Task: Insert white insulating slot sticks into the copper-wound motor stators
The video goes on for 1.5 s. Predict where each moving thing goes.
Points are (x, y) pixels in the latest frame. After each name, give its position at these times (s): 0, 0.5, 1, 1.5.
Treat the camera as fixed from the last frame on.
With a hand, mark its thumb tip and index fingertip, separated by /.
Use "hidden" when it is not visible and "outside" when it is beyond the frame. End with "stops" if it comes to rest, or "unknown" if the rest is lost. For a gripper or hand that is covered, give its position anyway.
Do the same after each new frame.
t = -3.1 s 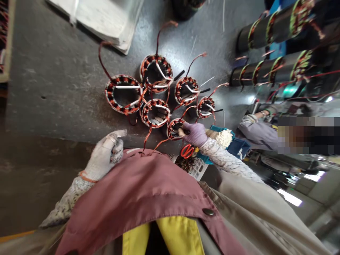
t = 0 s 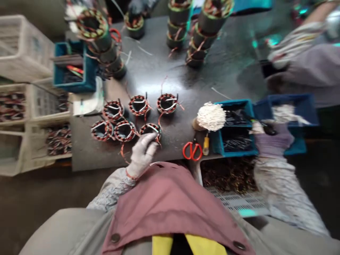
copper-wound stator with white sleeves: (101, 131) (102, 129) (111, 144) (98, 151)
copper-wound stator with white sleeves: (125, 131) (125, 131) (132, 130) (123, 151)
copper-wound stator with white sleeves: (150, 132) (155, 132) (169, 130) (159, 138)
left hand: (153, 142)/(154, 134) (113, 139)/(113, 130) (117, 151)/(118, 142) (104, 159)/(108, 151)
right hand: (250, 123)/(254, 122) (151, 145)/(153, 136) (142, 128)/(153, 129) (133, 148)/(145, 141)

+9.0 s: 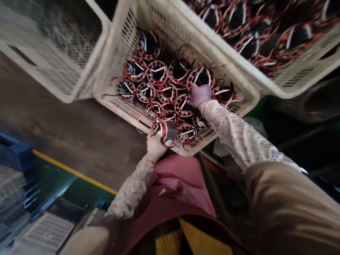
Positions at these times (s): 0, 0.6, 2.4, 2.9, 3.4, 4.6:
left hand: (169, 143)/(165, 134) (193, 159)/(194, 148) outside unknown
right hand: (188, 103)/(191, 94) (202, 164)/(200, 152) outside unknown

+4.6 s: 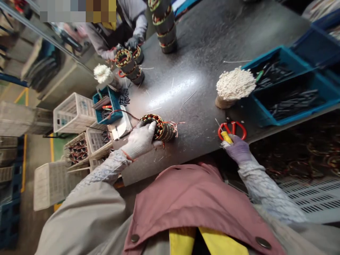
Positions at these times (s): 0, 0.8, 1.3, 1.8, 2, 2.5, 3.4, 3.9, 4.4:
yellow-handled awl: (226, 137) (184, 141) (175, 134) (189, 139) (184, 138) (168, 133) (182, 140) (172, 135) (184, 135)
left hand: (159, 141)/(155, 123) (154, 148)/(153, 138) (153, 146)/(150, 138) (149, 147)/(146, 138) (147, 148)/(145, 138) (146, 148)/(145, 142) stops
right hand: (221, 140)/(220, 135) (183, 144)/(182, 136) (174, 139)/(172, 132) (185, 140)/(186, 138) (181, 140)/(181, 138) (167, 136)/(170, 135) (179, 142)/(180, 142) (168, 137)/(168, 136) (180, 138)/(181, 139)

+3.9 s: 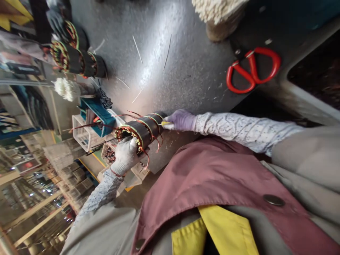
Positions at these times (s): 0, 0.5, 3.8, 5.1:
stack of wound stators: (139, 133) (142, 131) (154, 121) (151, 121)
yellow-handled awl: (166, 123) (183, 114) (193, 68) (193, 68)
left hand: (145, 147)/(139, 142) (146, 148)/(140, 144) (170, 131)/(163, 114) (168, 131)/(164, 113)
right hand: (165, 124)/(166, 122) (180, 117)/(184, 114) outside (177, 113)/(173, 104)

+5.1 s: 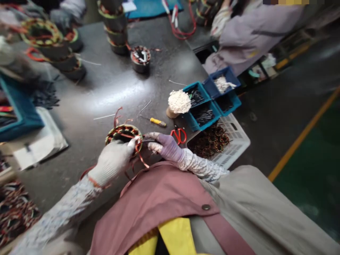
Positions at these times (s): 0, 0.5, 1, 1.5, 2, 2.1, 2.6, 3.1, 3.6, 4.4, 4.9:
black insulating sleeve: (148, 140) (142, 143) (144, 143) (147, 142) (150, 144) (150, 144) (149, 145) (148, 146) (148, 146) (147, 149) (135, 150)
black insulating sleeve: hidden hidden hidden (156, 135) (151, 134) (153, 134) (153, 135) (151, 133) (149, 134) (146, 138) hidden
left hand: (137, 153)/(137, 138) (128, 156)/(133, 147) unknown
right hand: (154, 140)/(150, 134) (200, 120)/(201, 119) (195, 114)/(192, 119) (156, 135)/(155, 136) (151, 135)/(151, 136) (153, 135)/(152, 136) (152, 135)/(153, 137) (153, 134)/(151, 136) (150, 133)/(148, 134) (142, 137)/(153, 140) (149, 136)/(148, 140)

